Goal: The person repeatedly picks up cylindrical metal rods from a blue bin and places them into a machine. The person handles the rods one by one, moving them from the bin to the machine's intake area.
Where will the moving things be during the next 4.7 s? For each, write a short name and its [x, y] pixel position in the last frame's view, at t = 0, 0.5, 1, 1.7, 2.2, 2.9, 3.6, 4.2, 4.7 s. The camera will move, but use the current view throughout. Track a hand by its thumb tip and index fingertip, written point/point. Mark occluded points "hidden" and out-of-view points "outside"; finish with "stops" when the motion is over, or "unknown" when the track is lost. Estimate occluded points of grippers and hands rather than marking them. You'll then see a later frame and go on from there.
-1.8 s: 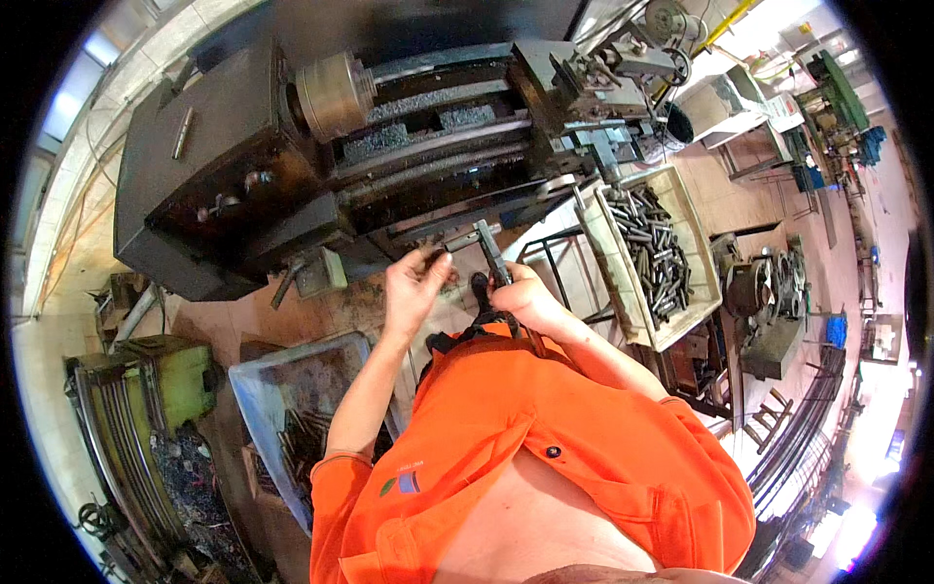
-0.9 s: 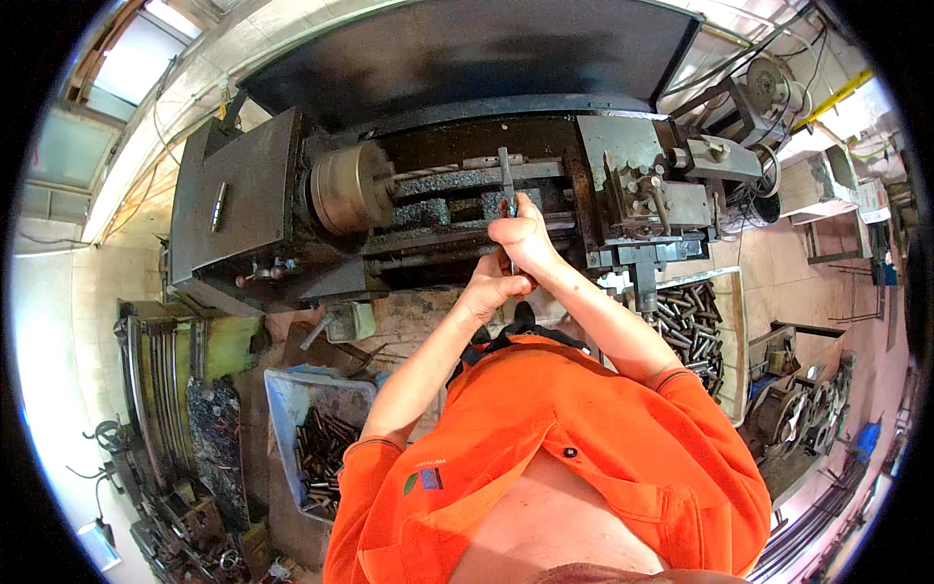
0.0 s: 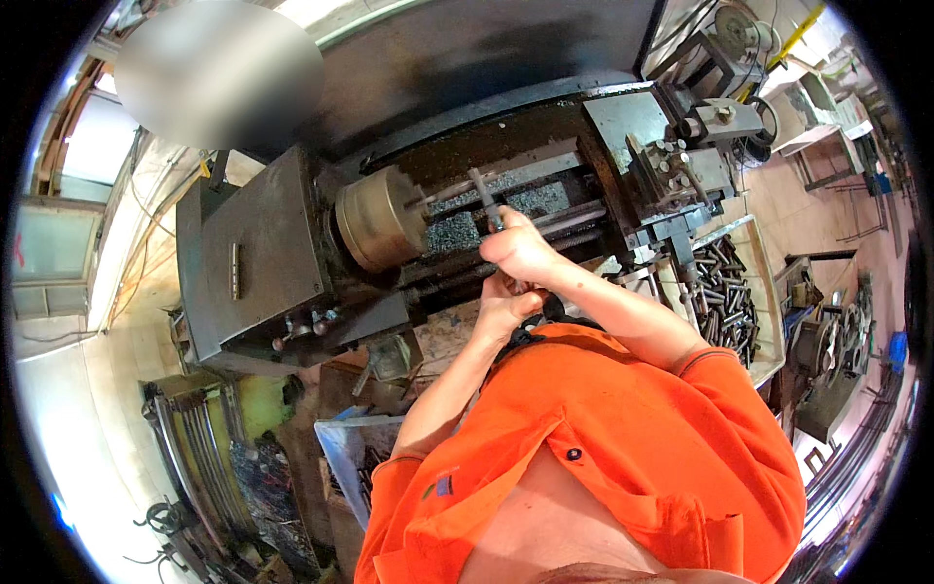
metal pliers: [492, 213] [481, 218] [480, 216] [478, 213] [477, 213] [493, 210] [595, 220] [699, 356] [661, 347]
cylindrical metal rod: [463, 187] [450, 193] [446, 190] [453, 187] [452, 187] [462, 184] [582, 174] hidden hidden
left hand: [541, 294]/[532, 281] [535, 299]/[526, 284] [527, 292]/[520, 279] [525, 289]/[521, 282] [534, 286]/[526, 283] [544, 290]/[531, 277] [598, 313]/[572, 274] [612, 377]/[608, 346] [532, 406]/[513, 393]
right hand: [489, 244]/[491, 232] [483, 245]/[484, 234] [475, 248]/[482, 245] [471, 248]/[478, 246] [476, 238]/[483, 235] [487, 238]/[492, 234] [574, 253]/[566, 232] [706, 349]/[693, 342] [682, 337]/[655, 338]

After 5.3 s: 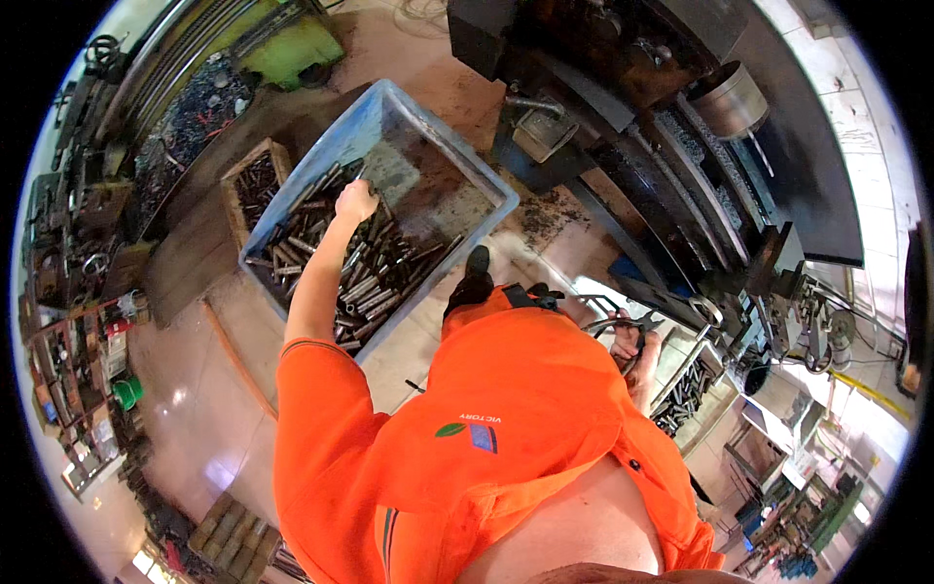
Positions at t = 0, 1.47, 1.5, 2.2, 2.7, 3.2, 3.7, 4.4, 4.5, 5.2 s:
metal pliers: [625, 321] [633, 268] [633, 271] [638, 282] [691, 293] [747, 231] [760, 218] [739, 182] [748, 197] [736, 180]
cylindrical metal rod: hidden [636, 226] [638, 231] [648, 252] [706, 261] [761, 204] [770, 190] [747, 153] [757, 171] [742, 152]
left hand: [374, 199]/[368, 194] [625, 235]/[624, 223] [628, 240]/[629, 227] [642, 253]/[644, 243] [606, 248]/[621, 229] [718, 285]/[715, 262] [740, 276]/[730, 257] [724, 247]/[710, 238] [731, 252]/[714, 245] [721, 248]/[710, 237]
right hand: [649, 324]/[625, 313] [622, 299]/[615, 295] [623, 300]/[616, 295] [616, 306]/[614, 311] [675, 297]/[676, 286] [731, 225]/[732, 227] [746, 220]/[744, 221] [724, 189]/[722, 191] [730, 198]/[726, 200] [721, 187]/[716, 186]

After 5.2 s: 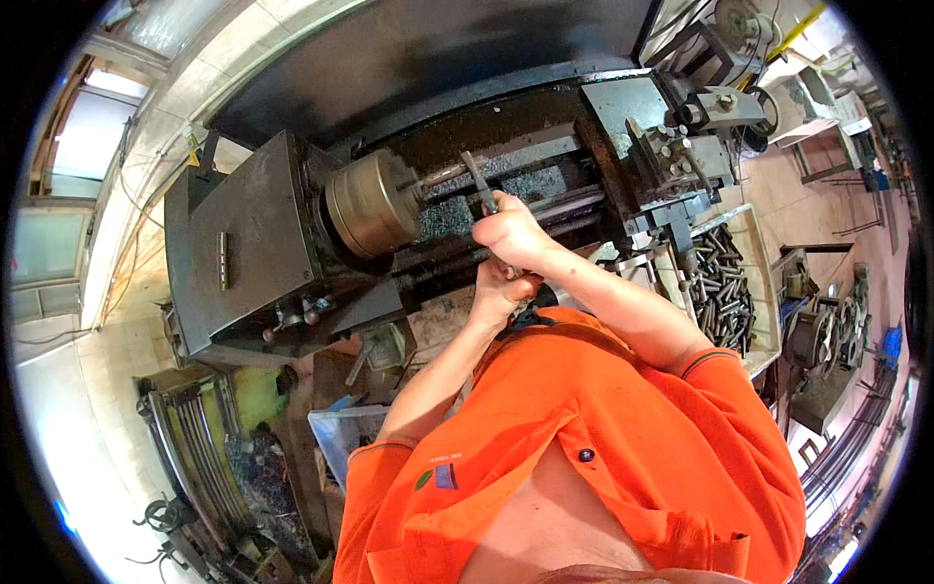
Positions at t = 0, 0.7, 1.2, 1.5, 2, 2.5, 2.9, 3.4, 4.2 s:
metal pliers: [485, 196] [483, 195] [480, 191] [498, 189] [485, 194] [561, 184] [657, 280] [725, 330] [610, 341]
cylindrical metal rod: [454, 171] [458, 168] [453, 166] [468, 163] [456, 167] [541, 143] [686, 250] hidden hidden
left hand: [542, 280]/[534, 268] [536, 278]/[529, 270] [533, 274]/[529, 270] [543, 272]/[533, 264] [538, 272]/[531, 266] [581, 282]/[563, 262] [626, 347]/[609, 282] [610, 346]/[601, 324] [400, 453]/[392, 450]
right hand: [485, 226]/[489, 213] [482, 224]/[486, 217] [476, 219]/[485, 220] [482, 215]/[489, 218] [481, 222]/[487, 221] [546, 212]/[548, 204] [641, 294]/[636, 262] [736, 329]/[721, 309] [636, 326]/[606, 327]

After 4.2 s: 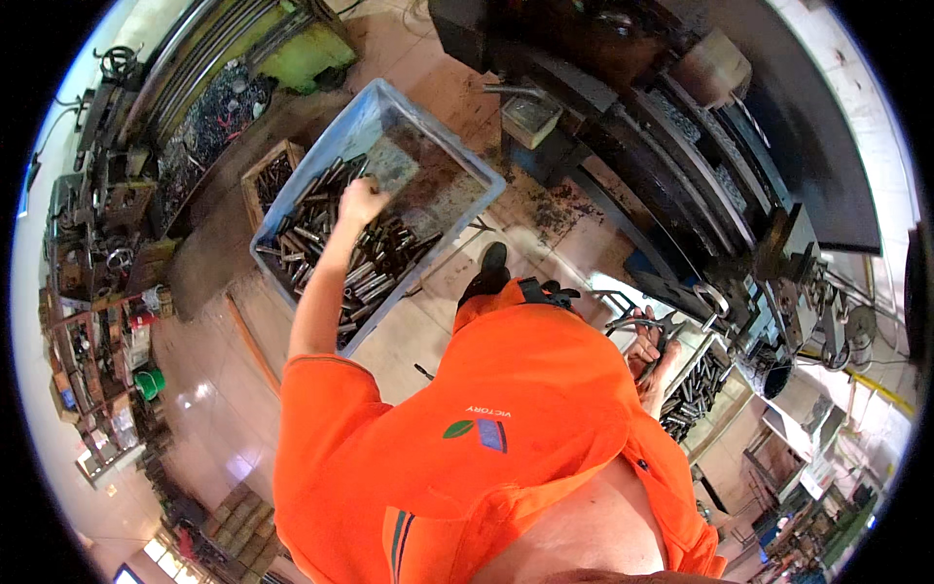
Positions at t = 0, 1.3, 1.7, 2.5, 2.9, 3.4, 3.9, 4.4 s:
metal pliers: [644, 326] [628, 263] [624, 261] [664, 265] [736, 228] [763, 199] [736, 158] [732, 153]
cylindrical metal rod: hidden [453, 166] [619, 215] [673, 229] [751, 194] [771, 168] [742, 129] [739, 123]
left hand: [390, 195]/[383, 187] [439, 181]/[432, 165] [600, 221]/[608, 203] [611, 223]/[614, 203] [679, 280]/[690, 250] [744, 261]/[737, 246] [724, 225]/[708, 218] [712, 222]/[706, 214]
right hand: [674, 338]/[651, 314] [619, 279]/[605, 262] [616, 290]/[606, 278] [642, 278]/[638, 272] [718, 224]/[719, 222] [744, 203]/[743, 201] [715, 162]/[710, 167] [715, 159]/[714, 161]

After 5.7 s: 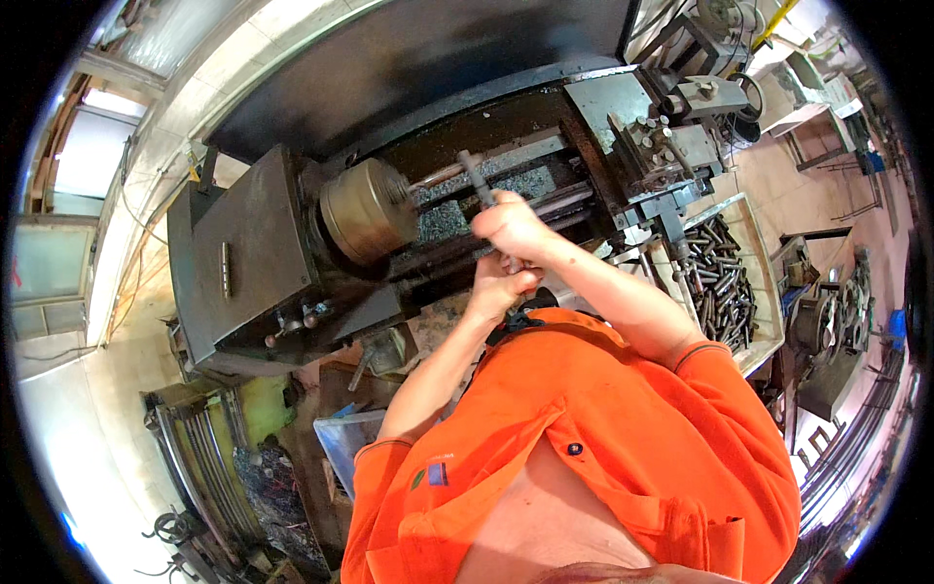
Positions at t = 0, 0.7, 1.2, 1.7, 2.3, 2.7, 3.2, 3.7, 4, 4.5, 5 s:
metal pliers: [483, 196] [487, 188] [473, 191] [471, 194] [598, 208] [671, 278] [708, 317] [605, 341] [587, 348] [586, 354] [521, 377]
cylindrical metal rod: [451, 171] [457, 165] [447, 168] [444, 172] [591, 169] [702, 260] hidden hidden hidden hidden hidden
left hand: [542, 272]/[532, 265] [531, 269]/[527, 268] [529, 268]/[522, 263] [529, 267]/[524, 262] [581, 288]/[554, 242] [633, 335]/[622, 266] [605, 346]/[590, 331] [441, 419]/[440, 420] [401, 472]/[394, 466] [405, 465]/[402, 463] [417, 428]/[423, 416]
right hand: [483, 222]/[490, 219] [476, 215]/[486, 224] [472, 220]/[476, 220] [471, 218]/[478, 221] [574, 233]/[565, 217] [658, 286]/[652, 264] [737, 314]/[712, 302] [633, 315]/[603, 326] [610, 324]/[583, 337] [603, 329]/[578, 345] [537, 399]/[519, 393]

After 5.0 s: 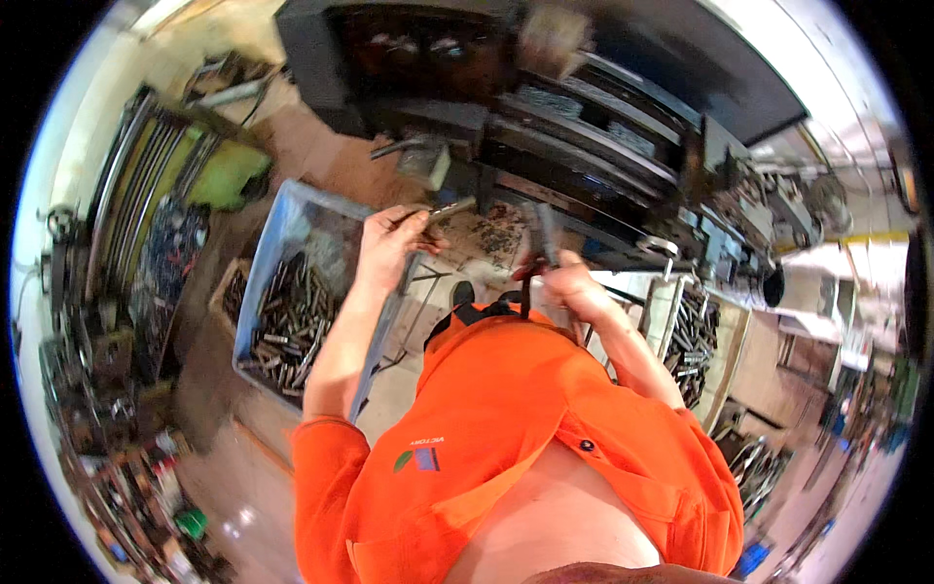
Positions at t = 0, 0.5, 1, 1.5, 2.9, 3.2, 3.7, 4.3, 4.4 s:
metal pliers: [543, 251] [559, 260] [566, 256] [629, 208] [630, 116] [624, 112] [629, 117] stops
cylindrical metal rod: [450, 210] [546, 231] [553, 226] [631, 173] [623, 85] [618, 83] [625, 88] stops
left hand: [421, 217]/[428, 217] [536, 231]/[534, 228] [538, 219]/[537, 214] [588, 281]/[587, 242] [620, 177]/[613, 177] [624, 178]/[617, 178] [624, 180]/[617, 179] stops
right hand: [543, 280]/[526, 267] [557, 290]/[551, 282] [554, 290]/[554, 288] [609, 215]/[613, 216] [607, 125]/[606, 130] [606, 125]/[606, 130] [608, 128]/[607, 134] stops

